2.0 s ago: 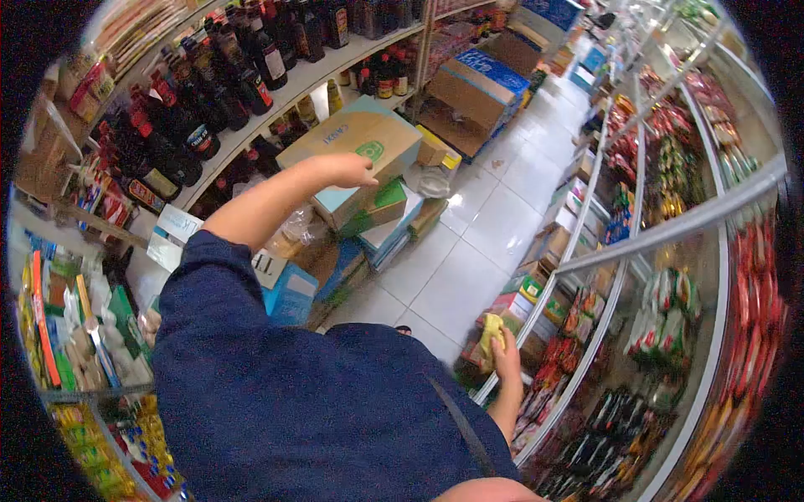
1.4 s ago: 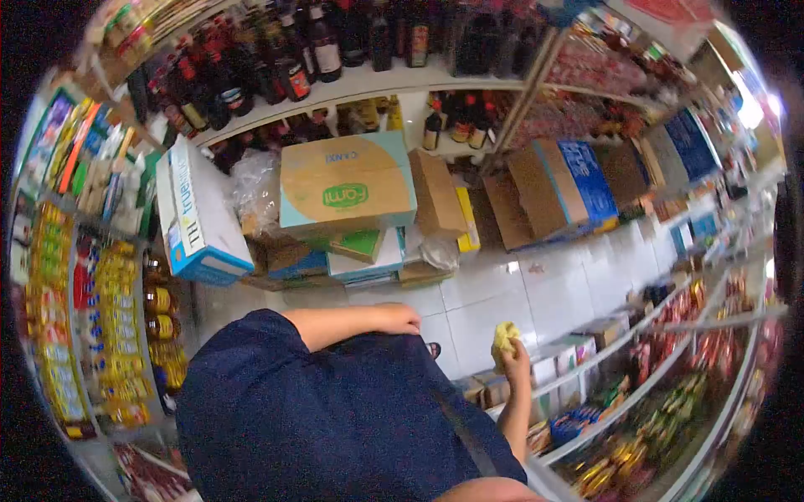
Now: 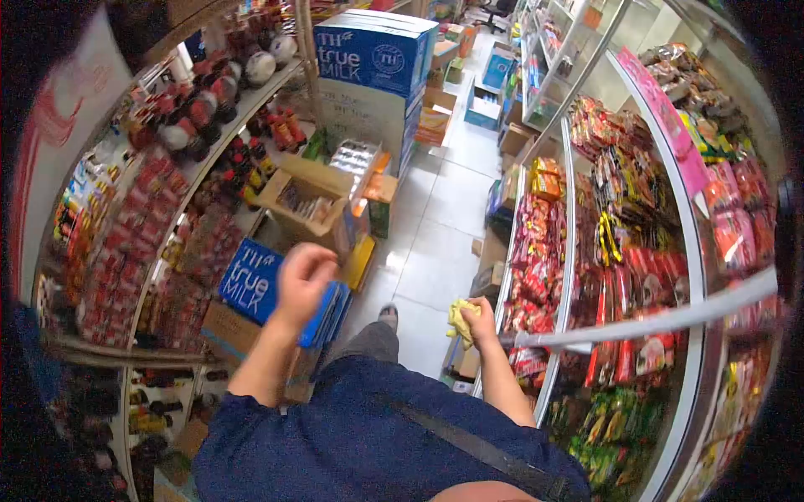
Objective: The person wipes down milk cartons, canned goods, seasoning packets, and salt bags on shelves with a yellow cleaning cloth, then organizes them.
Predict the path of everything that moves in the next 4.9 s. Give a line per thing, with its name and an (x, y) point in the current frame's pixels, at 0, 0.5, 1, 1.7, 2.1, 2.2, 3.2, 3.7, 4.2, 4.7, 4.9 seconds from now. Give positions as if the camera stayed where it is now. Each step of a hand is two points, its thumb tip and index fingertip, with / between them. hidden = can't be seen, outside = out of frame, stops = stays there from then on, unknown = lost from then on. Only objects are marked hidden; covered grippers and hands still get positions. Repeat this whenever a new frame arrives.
yellow cleaning cloth: (461, 320) (496, 201) (498, 86) (430, 34) (392, 12) (397, 14) (393, 16) (368, 21) (363, 22) (358, 23) (355, 23)
left hand: (333, 267)/(330, 260) outside outside (405, 26)/(385, 19) (405, 26)/(381, 22) (406, 27)/(382, 22) (398, 27)/(378, 26) (391, 24)/(373, 28) (368, 25)/(363, 23) (363, 50)/(356, 59) (368, 53)/(361, 64)
right hand: (461, 309)/(467, 304) (500, 190)/(502, 187) (498, 79)/(497, 79) (408, 30)/(401, 33) (393, 10)/(386, 9) (400, 15)/(392, 12) (398, 17)/(392, 17) (376, 21)/(361, 22) (406, 18)/(395, 13) stops

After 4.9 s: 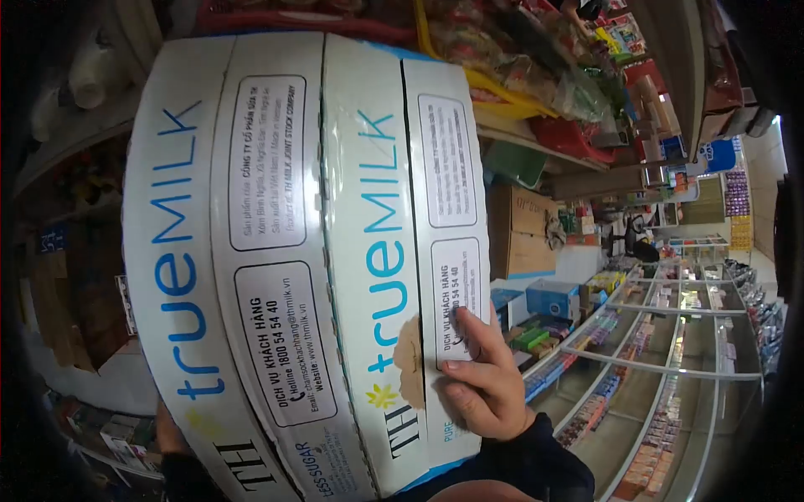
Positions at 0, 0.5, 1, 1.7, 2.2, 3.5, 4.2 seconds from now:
yellow cleaning cloth: (122, 319) (106, 289) (257, 443) outside (397, 310) (511, 156) (500, 312)
left hand: (201, 335)/(205, 298) (116, 407)/(139, 293) (195, 403)/(210, 363) outside/(517, 472) outside/(286, 469) outside/(285, 479) outside/(276, 478)
right hand: (446, 393)/(437, 368) (470, 387)/(452, 379) (463, 385)/(446, 376) outside (399, 315)/(380, 290) (474, 212)/(476, 139) (479, 362)/(477, 295)

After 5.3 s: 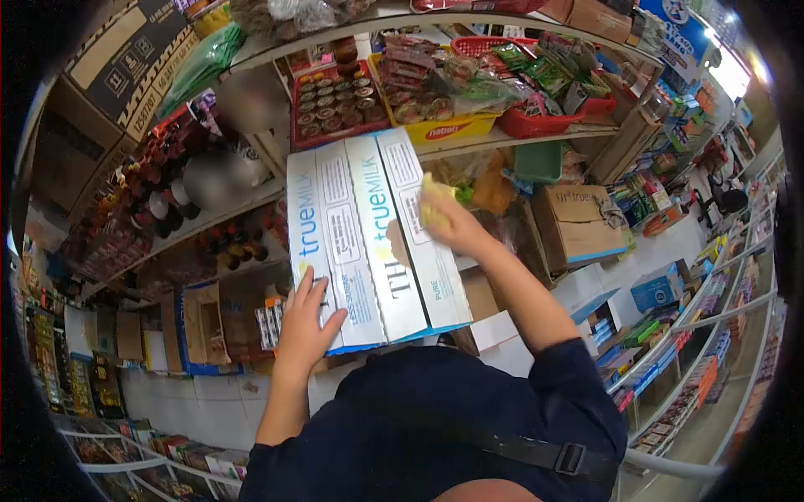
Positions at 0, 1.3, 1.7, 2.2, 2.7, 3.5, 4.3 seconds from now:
yellow cleaning cloth: (435, 201) hidden (392, 116) (318, 239) (355, 129) (353, 136) (367, 106)
red-labeled food can: hidden hidden hidden hidden hidden (322, 116) (361, 131)
left hand: (341, 314)/(322, 282) (337, 308)/(322, 281) (339, 308)/(323, 278) (313, 293)/(296, 252) (318, 127)/(315, 127) (301, 104)/(306, 99) (352, 107)/(344, 102)
right hand: (428, 222)/(422, 201) (433, 227)/(419, 228) (364, 145)/(359, 133) (341, 278)/(317, 273) (336, 145)/(334, 131) (353, 125)/(354, 121) (373, 100)/(372, 105)

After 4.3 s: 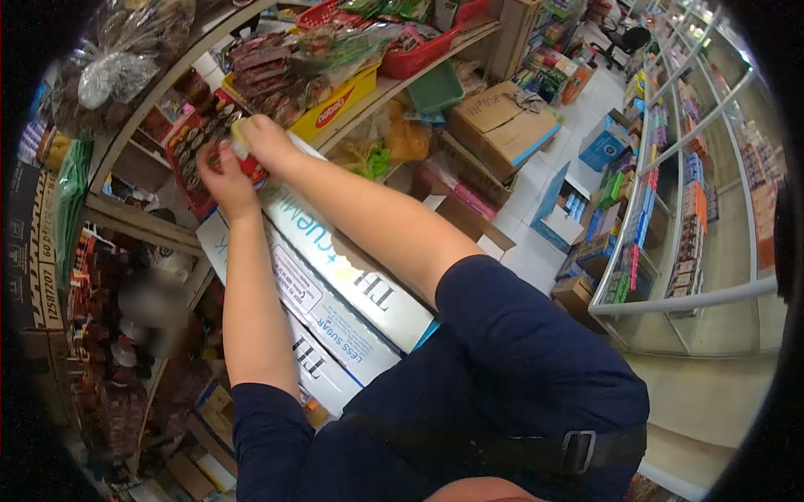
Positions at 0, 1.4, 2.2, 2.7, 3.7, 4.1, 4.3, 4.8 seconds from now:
yellow cleaning cloth: (240, 133) (277, 119) (286, 116) (272, 150) stops
red-labeled food can: (247, 163) (240, 141) (273, 147) (237, 150) (179, 171) hidden hidden hidden
left hand: (224, 145)/(215, 144) (241, 142)/(208, 137) (280, 150)/(273, 140) (243, 142)/(212, 143) (193, 159)/(175, 164) (194, 174)/(174, 167) (197, 178)/(184, 175) (217, 160)/(197, 159)
right hand: (242, 124)/(244, 130) (274, 114)/(281, 98) (272, 119)/(279, 114) (263, 129)/(248, 141) (270, 128)/(274, 125) (267, 129)/(274, 123) (266, 131)/(272, 126) (263, 136)/(272, 127)

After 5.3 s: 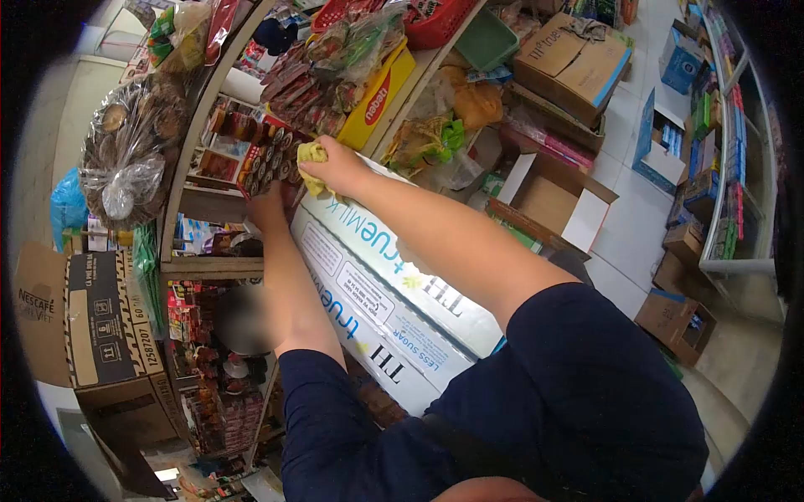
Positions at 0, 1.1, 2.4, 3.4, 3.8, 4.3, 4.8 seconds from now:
yellow cleaning cloth: (312, 164) (301, 163) (315, 131) (306, 151) (349, 182) (333, 147) (306, 126)
red-labeled food can: hidden (315, 185) (288, 177) (319, 183) (293, 181) (289, 173) (318, 161)
left hand: (279, 181)/(267, 199) (280, 165)/(282, 169) (312, 176)/(270, 164) (293, 163)/(284, 156) (306, 170)/(277, 165) (299, 175)/(267, 166) (339, 170)/(307, 147)
right hand: (301, 168)/(316, 148) (298, 163)/(298, 151) (300, 128)/(306, 129) (301, 159)/(302, 141) (308, 143)/(305, 161) (307, 142)/(316, 129) (304, 154)/(300, 128)

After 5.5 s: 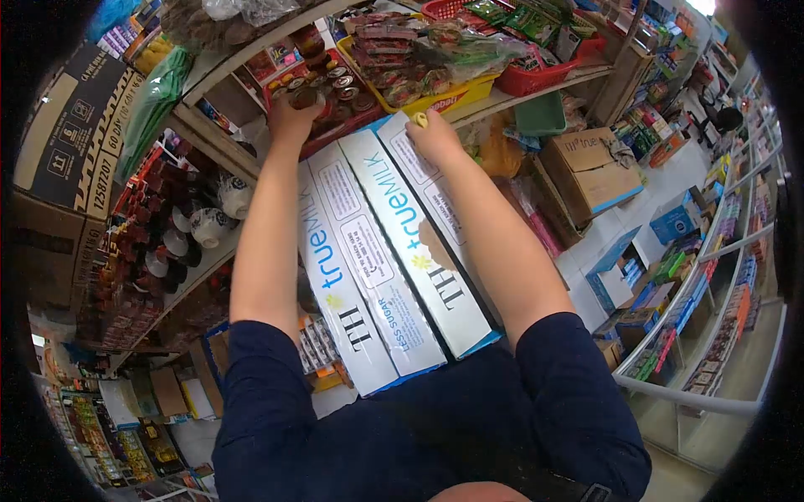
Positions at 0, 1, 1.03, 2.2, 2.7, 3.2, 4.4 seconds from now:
yellow cleaning cloth: (420, 120) (417, 119) (417, 119) (410, 95) (409, 100) (373, 105) (421, 96)
red-labeled food can: hidden hidden hidden (395, 110) (404, 139) (373, 139) (386, 100)
left hand: (320, 103)/(294, 95) (351, 114)/(328, 107) (352, 114)/(328, 107) (392, 101)/(385, 82) (374, 104)/(378, 94) (338, 104)/(371, 96) (381, 98)/(376, 86)
right hand: (408, 126)/(423, 119) (406, 125)/(425, 114) (407, 125)/(426, 113) (420, 88)/(402, 84) (414, 90)/(401, 92) (356, 132)/(367, 113) (412, 96)/(424, 91)

